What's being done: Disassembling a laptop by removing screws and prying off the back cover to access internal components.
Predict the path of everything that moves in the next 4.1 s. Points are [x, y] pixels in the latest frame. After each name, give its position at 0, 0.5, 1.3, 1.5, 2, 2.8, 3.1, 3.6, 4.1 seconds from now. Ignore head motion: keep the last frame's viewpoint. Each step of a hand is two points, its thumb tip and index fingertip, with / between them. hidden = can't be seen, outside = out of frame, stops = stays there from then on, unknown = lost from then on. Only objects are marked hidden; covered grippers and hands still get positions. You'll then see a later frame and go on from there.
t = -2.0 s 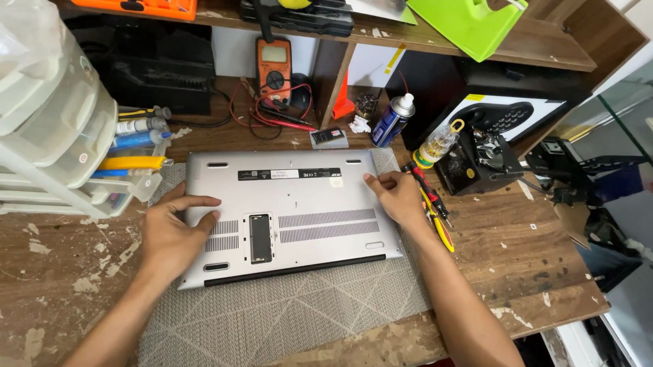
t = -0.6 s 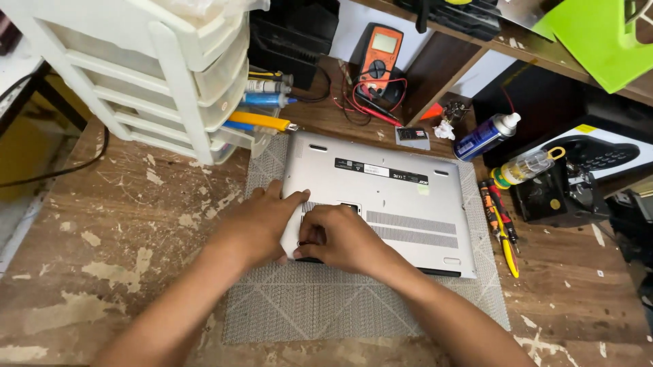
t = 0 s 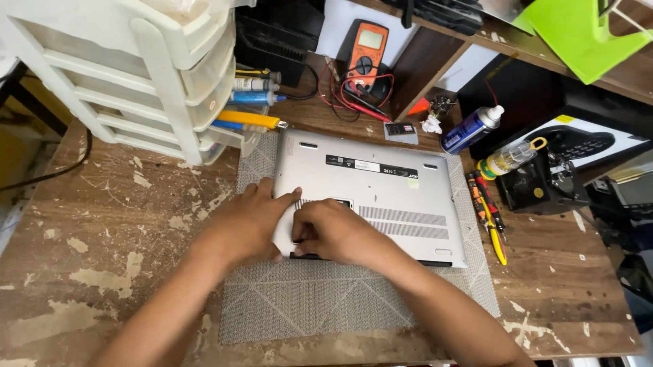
left hand: [274, 263]/[295, 200] [301, 262]/[316, 212] [348, 259]/[360, 213] [366, 258]/[379, 210] [389, 260]/[399, 223] [430, 264]/[434, 230] [429, 267]/[430, 227] [412, 269]/[436, 225] [456, 265]/[450, 234]
right hand: [299, 251]/[301, 238] [318, 249]/[316, 245] [378, 256]/[375, 255] [381, 255]/[378, 253] [405, 256]/[400, 251] [446, 257]/[443, 253] [442, 263]/[438, 258] [447, 266]/[448, 253] [457, 268]/[459, 254]

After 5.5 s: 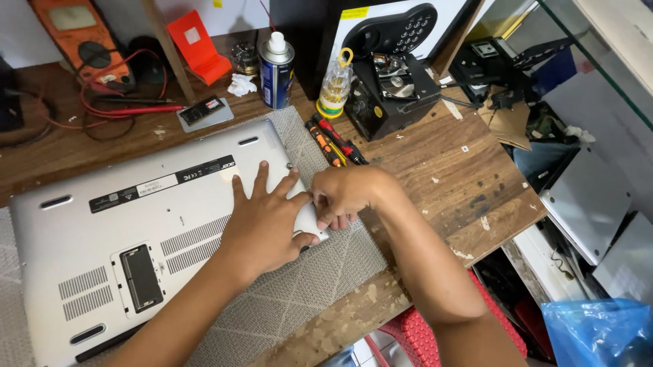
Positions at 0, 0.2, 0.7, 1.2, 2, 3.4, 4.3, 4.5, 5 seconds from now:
silver laptop: [171, 232] [171, 232] [171, 232] [171, 232] [173, 231] [160, 231] [94, 294] [100, 312] [135, 306]
left hand: [315, 242]/[306, 201] [315, 243]/[306, 201] [316, 245]/[305, 199] [280, 164]/[265, 130] [263, 130]/[240, 125] [261, 107]/[245, 111] [311, 140]/[290, 135] [332, 159]/[302, 158] [348, 174]/[321, 193]
right hand: [320, 230]/[320, 215] [319, 233]/[322, 217] [323, 244]/[324, 222] [284, 163]/[288, 161] [275, 150]/[281, 140] [286, 121]/[281, 129] [337, 145]/[320, 151] [356, 158]/[330, 156] [372, 166]/[350, 168]

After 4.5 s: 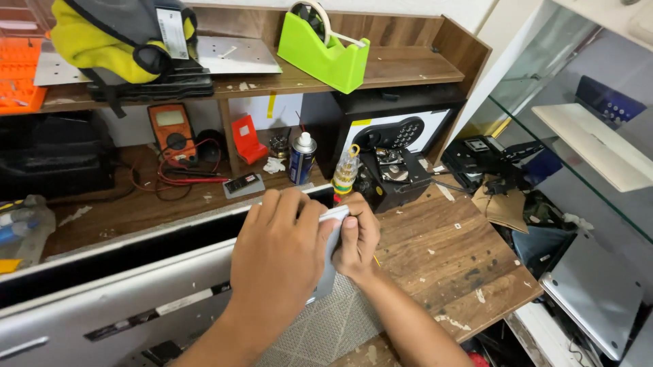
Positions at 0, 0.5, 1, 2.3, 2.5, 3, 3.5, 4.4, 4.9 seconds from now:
silver laptop: [168, 311] [194, 308] [181, 320] [200, 309] [195, 308] [190, 318] [190, 315] [190, 324] [157, 340]
left hand: [335, 219]/[314, 218] [345, 230]/[326, 244] [334, 242]/[316, 245] [354, 225]/[334, 229] [349, 224]/[331, 223] [351, 225]/[332, 221] [350, 225]/[332, 223] [360, 235]/[344, 234] [303, 241]/[287, 238]
right hand: [351, 220]/[334, 219] [362, 226]/[348, 228] [367, 227]/[349, 229] [360, 224]/[348, 251] [351, 236]/[342, 260] [353, 249]/[340, 270] [351, 244]/[342, 274] [331, 295]/[327, 281] [336, 268]/[340, 227]

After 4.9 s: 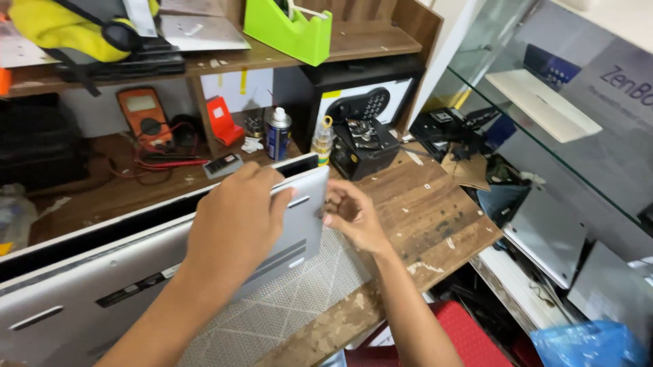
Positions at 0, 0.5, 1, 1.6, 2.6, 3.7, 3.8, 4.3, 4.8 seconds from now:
silver laptop: [171, 280] [167, 293] [162, 293] [169, 294] [169, 290] [131, 314] [129, 314] [106, 326] [74, 337]
left hand: [290, 192]/[275, 193] [293, 211]/[277, 215] [278, 222]/[268, 219] [238, 229]/[224, 237] [185, 256]/[167, 246] [31, 320]/[35, 306] [30, 323]/[20, 300] outside outside
right hand: [322, 219]/[321, 184] [322, 189]/[321, 184] [314, 199]/[311, 184] [245, 226]/[245, 215] [190, 248]/[185, 234] [64, 304]/[54, 289] [58, 306]/[52, 287] outside outside

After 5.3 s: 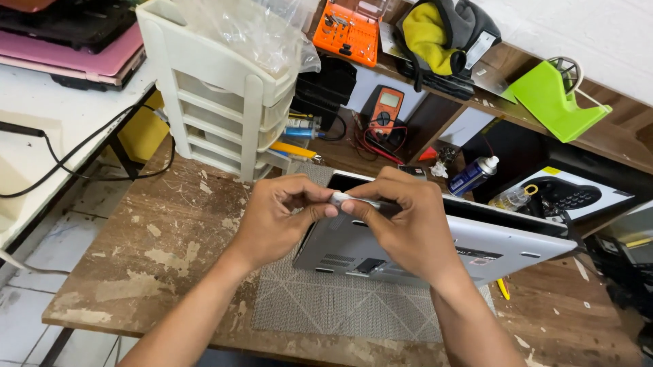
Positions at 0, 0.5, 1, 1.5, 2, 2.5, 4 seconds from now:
silver laptop: [428, 247] [424, 241] [411, 235] [408, 224] [400, 216] [389, 208] [382, 222]
left hand: [337, 211]/[337, 202] [314, 239]/[316, 227] [318, 235]/[314, 230] [310, 251]/[307, 229] [311, 243]/[303, 226] [305, 246]/[302, 224] [304, 247]/[306, 217]
right hand: [342, 203]/[343, 199] [331, 209]/[341, 184] [317, 201]/[341, 180] [321, 186]/[337, 163] [321, 171]/[333, 146] [319, 162]/[328, 139] [310, 171]/[318, 160]

